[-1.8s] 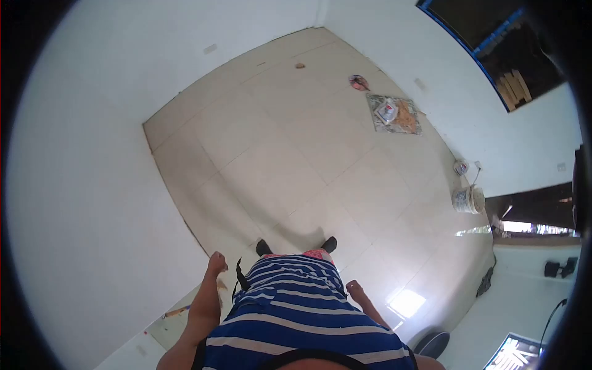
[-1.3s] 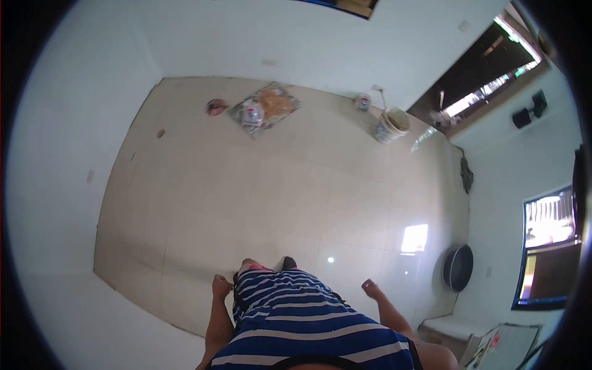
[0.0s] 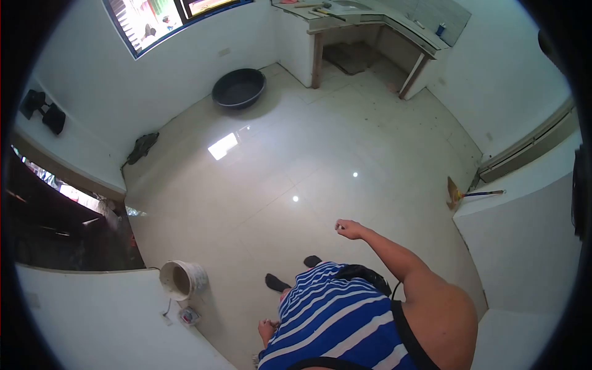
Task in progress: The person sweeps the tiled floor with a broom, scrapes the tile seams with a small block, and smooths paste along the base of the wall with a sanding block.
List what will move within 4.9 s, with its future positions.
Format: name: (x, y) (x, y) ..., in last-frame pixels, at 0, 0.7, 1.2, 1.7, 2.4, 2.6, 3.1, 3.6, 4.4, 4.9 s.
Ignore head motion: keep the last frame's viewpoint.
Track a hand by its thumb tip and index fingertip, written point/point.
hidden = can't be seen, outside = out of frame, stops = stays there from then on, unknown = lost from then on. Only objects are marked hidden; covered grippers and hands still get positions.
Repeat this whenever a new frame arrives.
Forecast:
broom with blue and orange handle: (467, 194) (467, 194) (467, 194) (467, 194) (467, 194) (467, 194) (470, 199) (461, 193) (429, 309) (394, 330)
left hand: (267, 321)/(266, 319) (240, 241)/(238, 240) (363, 160)/(361, 163) (435, 151)/(431, 151) (488, 170)/(486, 173) (494, 181)/(492, 181) (501, 194)/(498, 198) (479, 194)/(481, 191) (477, 283)/(475, 279) (427, 338)/(429, 336)
right hand: (338, 231)/(338, 229) (358, 292)/(357, 295) (392, 186)/(391, 187) (433, 153)/(432, 157) (464, 217)/(466, 221) (463, 210)/(464, 212) (450, 183)/(446, 183) (434, 188)/(430, 188) (421, 297)/(419, 295) (402, 303)/(400, 301)

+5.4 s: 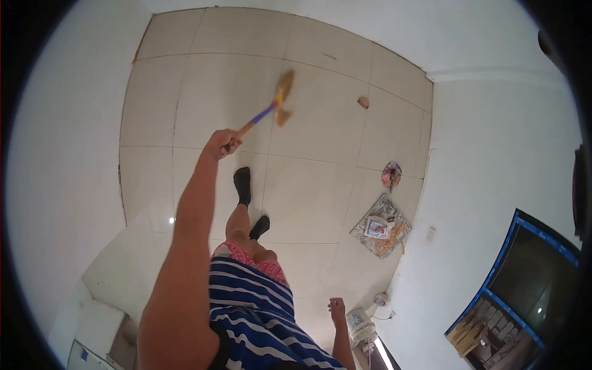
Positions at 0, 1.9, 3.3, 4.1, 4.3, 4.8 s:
broom with blue and orange handle: (267, 111) (200, 91) (168, 205) (135, 176) (141, 239) (181, 257)
left hand: (239, 140)/(237, 144) (188, 129)/(187, 131) (159, 220)/(160, 220) (123, 212)/(124, 216) (130, 269)/(132, 268) (146, 257)/(154, 259)
right hand: (332, 301)/(332, 300) (365, 196)/(366, 193) (216, 19)/(219, 21) (121, 112)/(128, 110) (95, 142)/(101, 139) (67, 163)/(70, 160)

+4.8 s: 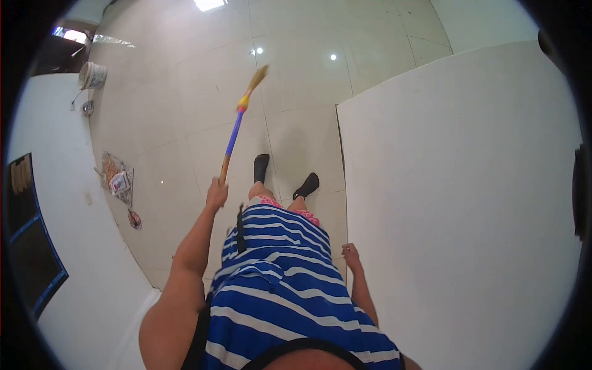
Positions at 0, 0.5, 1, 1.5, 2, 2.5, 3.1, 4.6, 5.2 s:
broom with blue and orange handle: (239, 120) (288, 151) (297, 111) (287, 82) (296, 100) (264, 55) (295, 76) (232, 76) (230, 181)
left hand: (226, 185)/(220, 182) (308, 179)/(304, 180) (270, 169)/(267, 169) (273, 109)/(274, 110) (276, 117)/(275, 119) (254, 112)/(251, 108) (284, 110)/(281, 110) (250, 123)/(251, 143) (83, 289)/(77, 274)
right hand: (344, 246)/(343, 245) (362, 231)/(360, 230) (356, 221)/(354, 220) (305, 223)/(304, 222) (300, 216)/(301, 216) (317, 209)/(316, 210) (379, 160)/(377, 160) (283, 125)/(286, 132) (244, 174)/(252, 176)

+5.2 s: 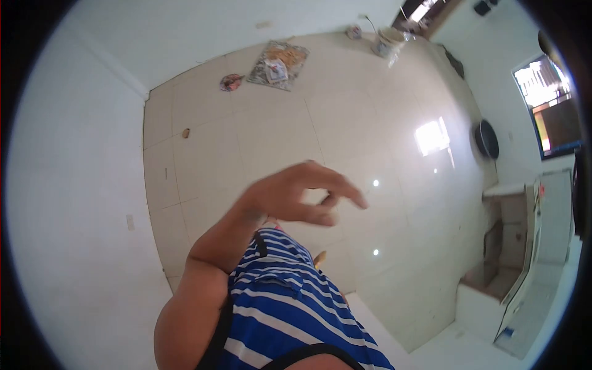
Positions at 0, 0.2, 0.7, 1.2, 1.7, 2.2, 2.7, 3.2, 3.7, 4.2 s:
broom with blue and orange handle: (320, 259) (315, 239) (302, 182) (345, 155) (356, 144) (336, 121) (333, 86) (359, 69) (346, 44) (327, 26)
left hand: (335, 226)/(355, 210) (95, 227)/(110, 183) (52, 215)/(43, 166) (247, 6)/outside outside outside (294, 18)/(296, 20) (323, 8)/(320, 9) (276, 44)/(278, 48) (299, 14)/(297, 18)
right hand: (332, 276)/(328, 280) (331, 249)/(329, 254) (339, 198)/(339, 203) (369, 150)/(372, 148) (382, 141)/(385, 141) (366, 107)/(370, 109) (351, 54)/(353, 60) (377, 49)/(379, 50) (363, 20)/(363, 21) (336, 4)/(336, 4)

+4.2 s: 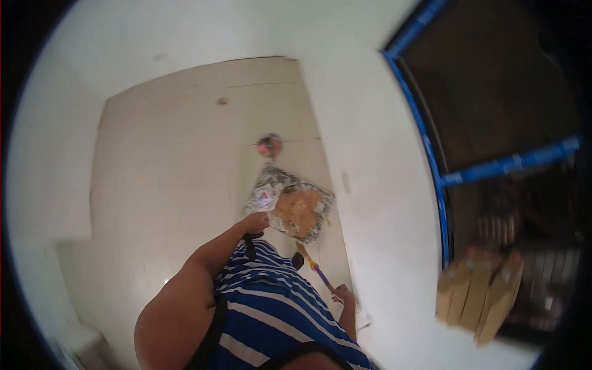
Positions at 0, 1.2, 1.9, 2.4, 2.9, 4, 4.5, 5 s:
broom with blue and orange handle: (319, 272) (341, 249) stops
left hand: (267, 226)/(267, 223) (199, 345)/(205, 341) (155, 321)/(159, 323) (117, 291)/(122, 295) (76, 232)/(77, 235) (108, 203)/(107, 206) (123, 180)/(123, 183) (181, 138)/(179, 135)
right hand: (329, 292)/(335, 292) (286, 298)/(280, 290) (209, 261)/(215, 265) (131, 211)/(139, 215) (123, 244)/(131, 245) (189, 217)/(192, 222) (191, 176)/(193, 177) (218, 156)/(224, 155)

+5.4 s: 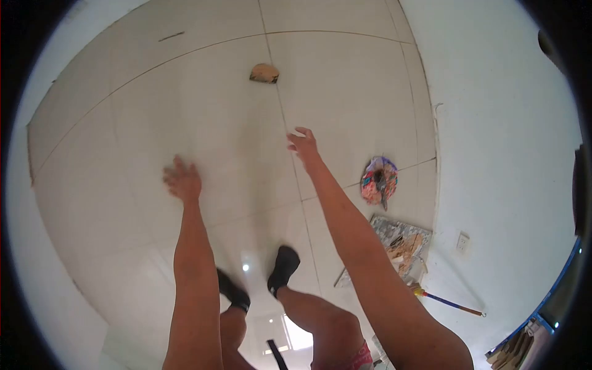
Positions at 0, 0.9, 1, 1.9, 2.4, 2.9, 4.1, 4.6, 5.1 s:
small tan block: (265, 73) (259, 73) (259, 74) (263, 74) (264, 92) (264, 92) (264, 92) (264, 92) (261, 97)
mottled square board with paste: (398, 250) (398, 250) (398, 250) (398, 250) (398, 250) (398, 250) (398, 250) (388, 261) (387, 259)
left hand: (193, 164)/(175, 158) (192, 161)/(175, 154) (193, 162)/(175, 156) (192, 166)/(174, 159) (193, 169)/(173, 164) (189, 175)/(186, 166) (224, 153)/(211, 137) (286, 119)/(259, 98) (290, 112)/(265, 92)
right hand: (287, 134)/(296, 129) (264, 82)/(271, 85) (266, 84)/(271, 86) (262, 84)/(273, 70) (273, 116)/(292, 92) (364, 260)/(376, 254) (342, 290)/(356, 285) (375, 289)/(368, 294) (374, 290)/(365, 293)

